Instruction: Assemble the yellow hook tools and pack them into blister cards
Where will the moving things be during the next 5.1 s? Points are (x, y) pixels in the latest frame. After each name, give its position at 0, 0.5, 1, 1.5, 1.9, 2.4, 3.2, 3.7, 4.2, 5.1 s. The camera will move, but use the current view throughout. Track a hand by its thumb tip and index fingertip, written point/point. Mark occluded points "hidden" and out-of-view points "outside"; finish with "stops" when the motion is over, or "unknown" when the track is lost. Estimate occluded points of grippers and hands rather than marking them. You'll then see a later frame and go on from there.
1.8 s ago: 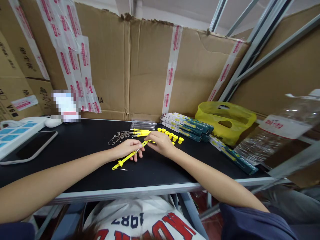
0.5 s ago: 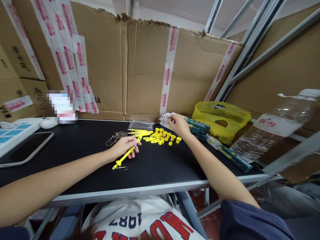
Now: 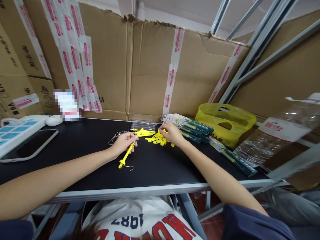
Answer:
yellow plastic rod with metal hook: (129, 151) (129, 147) (129, 146) (131, 144) (132, 146) (133, 152) (134, 146) (138, 143) (142, 140) (156, 127)
clear plastic tube: hidden hidden hidden (142, 123) (157, 115) (162, 117) (153, 125) (152, 127) (158, 124) (168, 113)
left hand: (139, 137)/(137, 141) (138, 135)/(134, 138) (138, 135)/(134, 138) (139, 132)/(138, 134) (141, 134)/(138, 137) (145, 143)/(141, 145) (138, 144)/(140, 139) (139, 144)/(142, 130) (142, 138)/(142, 131) (145, 146)/(143, 146)
right hand: (161, 130)/(160, 131) (147, 129)/(145, 127) (149, 130)/(144, 127) (149, 129)/(144, 126) (155, 121)/(155, 117) (156, 123)/(159, 121) (146, 133)/(148, 128) (146, 134)/(146, 130) (144, 138)/(142, 135) (156, 122)/(157, 122)

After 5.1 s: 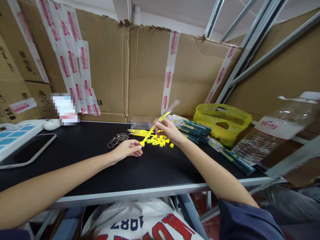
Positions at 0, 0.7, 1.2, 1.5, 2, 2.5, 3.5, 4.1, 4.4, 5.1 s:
yellow plastic rod with metal hook: (154, 129) (154, 127) (153, 125) (153, 126) (154, 130) (154, 134) (138, 129) (138, 133) stops
clear plastic tube: (166, 115) (157, 122) (154, 123) (154, 124) (154, 129) (153, 134) (135, 129) (135, 134) stops
left hand: (144, 147)/(142, 148) (145, 147)/(144, 150) (144, 145)/(142, 150) (143, 146)/(141, 150) (141, 142)/(139, 147) (140, 137)/(139, 147) (124, 128)/(124, 138) (125, 131)/(123, 139) stops
right hand: (154, 123)/(155, 123) (146, 136)/(148, 132) (142, 141)/(145, 137) (142, 141)/(144, 138) (139, 141)/(143, 139) (137, 144)/(138, 141) (165, 137)/(163, 137) (166, 145)/(165, 144) (166, 145)/(163, 143) (162, 130)/(164, 128)

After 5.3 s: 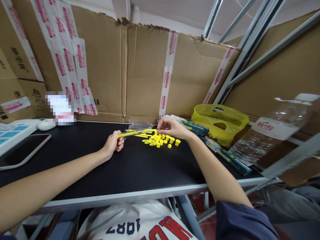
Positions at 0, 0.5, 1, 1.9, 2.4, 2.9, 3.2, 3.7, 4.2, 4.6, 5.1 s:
yellow plastic end cap: hidden hidden hidden hidden (172, 140) (172, 140) (172, 140) (172, 140) (163, 123) (158, 127) (155, 128)
right hand: (157, 133)/(160, 130) (157, 132)/(159, 130) (157, 132)/(159, 130) (154, 131)/(155, 128) (160, 127)/(160, 122) (168, 135)/(168, 132) (172, 140)/(173, 137) (172, 140)/(174, 139) (165, 125)/(166, 122) (161, 129)/(161, 125) (156, 131)/(158, 126)

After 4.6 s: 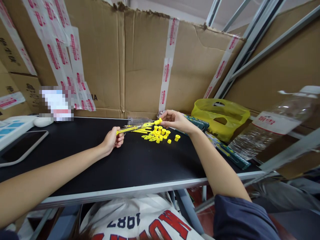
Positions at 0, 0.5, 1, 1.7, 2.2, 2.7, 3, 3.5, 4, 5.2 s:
yellow plastic end cap: (158, 122) (154, 123) (153, 124) (153, 123) (151, 126) (152, 124) (151, 123) (151, 123) (150, 121) (151, 123)
right hand: (161, 124)/(161, 120) (156, 126)/(158, 122) (156, 121)/(158, 126) (155, 128)/(157, 121) (152, 123)/(156, 128) (155, 121)/(157, 125) (154, 124)/(155, 122) (153, 124)/(155, 122) (163, 123)/(164, 126) (156, 125)/(157, 121)

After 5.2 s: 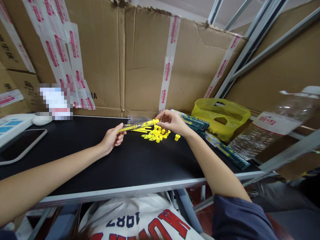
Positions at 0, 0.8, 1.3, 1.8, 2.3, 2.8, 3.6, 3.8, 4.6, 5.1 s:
right hand: (156, 124)/(157, 120) (155, 121)/(158, 124) (156, 125)/(158, 120) (158, 118)/(161, 124) (157, 121)/(159, 121) (157, 118)/(161, 126) (158, 119)/(160, 119) (157, 120)/(159, 120) (158, 122)/(161, 122) (159, 122)/(161, 123)

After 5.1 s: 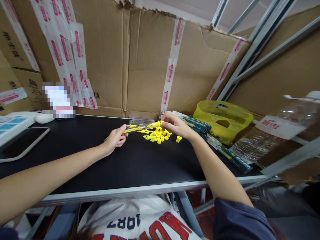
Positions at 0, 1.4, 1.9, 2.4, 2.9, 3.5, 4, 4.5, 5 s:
right hand: (161, 124)/(163, 124) (161, 120)/(163, 128) (161, 121)/(162, 124) (160, 121)/(162, 124) (160, 122)/(162, 126) (158, 125)/(156, 122) (159, 124)/(157, 121) stops

